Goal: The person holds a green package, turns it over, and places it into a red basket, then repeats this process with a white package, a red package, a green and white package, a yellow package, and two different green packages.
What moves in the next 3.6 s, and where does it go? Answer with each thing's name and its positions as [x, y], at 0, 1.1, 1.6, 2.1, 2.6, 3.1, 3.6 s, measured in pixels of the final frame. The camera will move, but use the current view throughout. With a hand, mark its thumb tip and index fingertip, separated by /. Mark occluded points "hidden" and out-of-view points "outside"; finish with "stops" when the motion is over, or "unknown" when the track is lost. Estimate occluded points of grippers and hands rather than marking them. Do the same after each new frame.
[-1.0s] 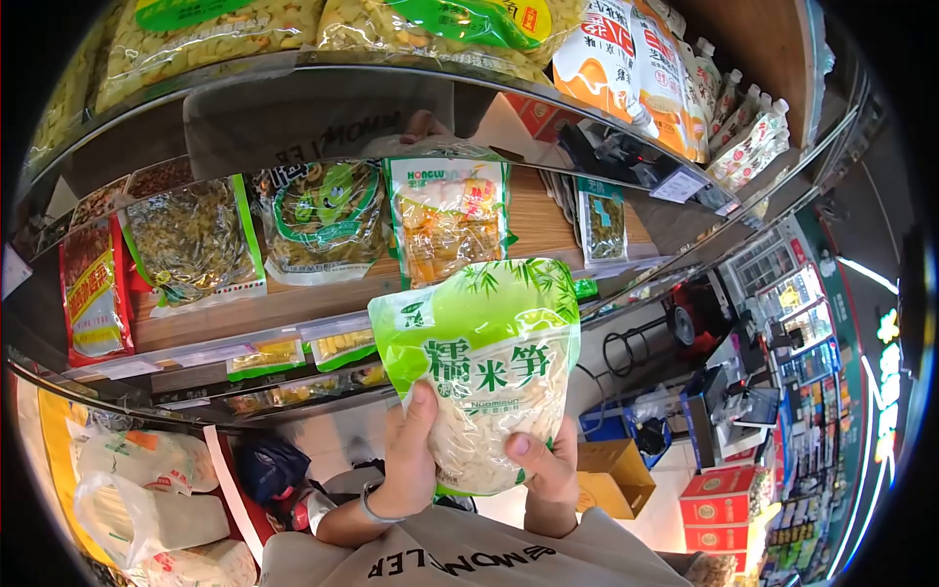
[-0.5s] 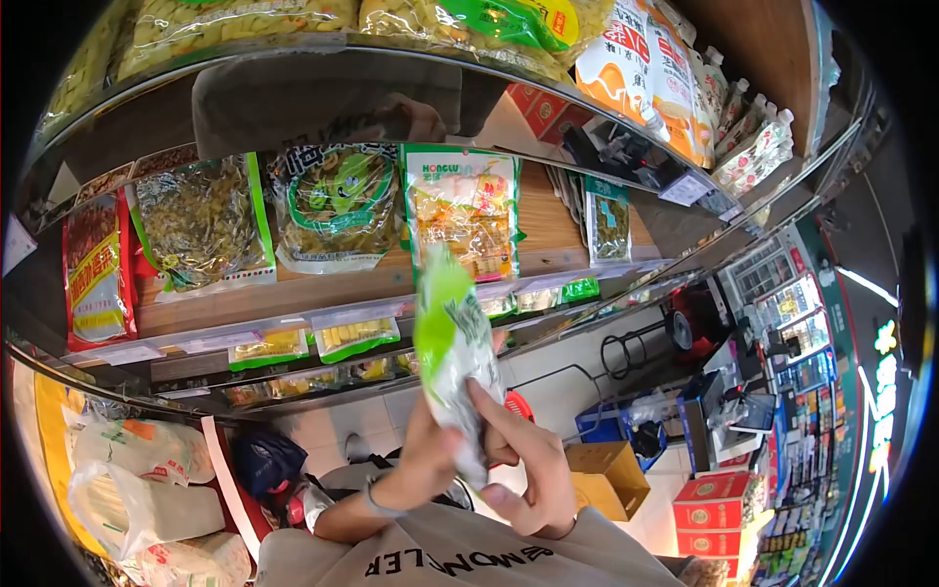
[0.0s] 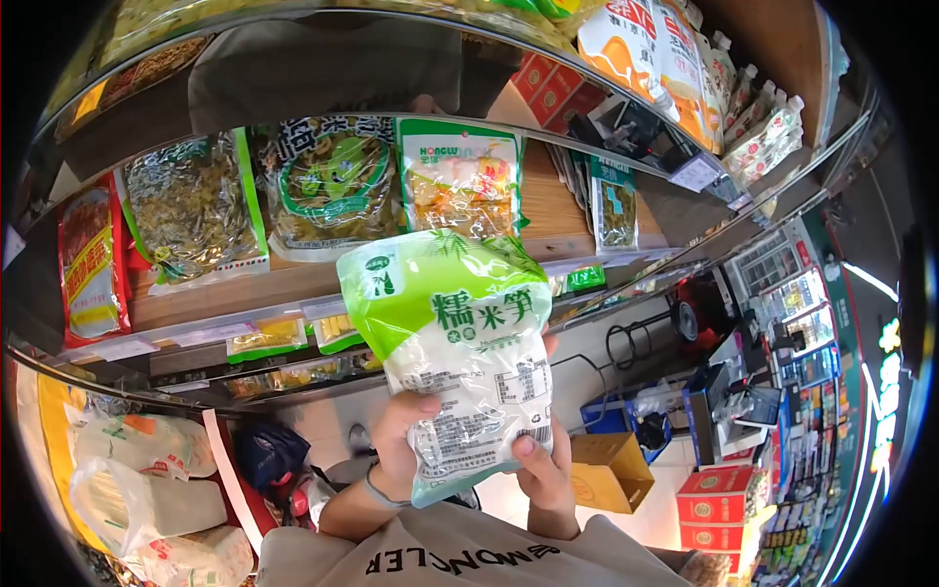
green and white bamboo shoot package: [456, 360] [589, 414] [560, 397] [560, 397] [560, 397] hidden hidden
green and white bamboo shoot package: hidden [523, 286] [523, 286] [517, 289] [534, 291] [636, 340] [638, 325]
left hand: [426, 398]/[465, 368] [590, 411]/[591, 397] [541, 378]/[546, 370] [500, 293]/[487, 271] [527, 278]/[514, 267] [628, 377]/[610, 359] [641, 371]/[623, 349]
right hand: [523, 442]/[507, 395] [588, 429]/[582, 426] [531, 439]/[533, 439] [527, 296]/[535, 278] [550, 284]/[557, 270] [658, 352]/[643, 323] [662, 347]/[639, 317]

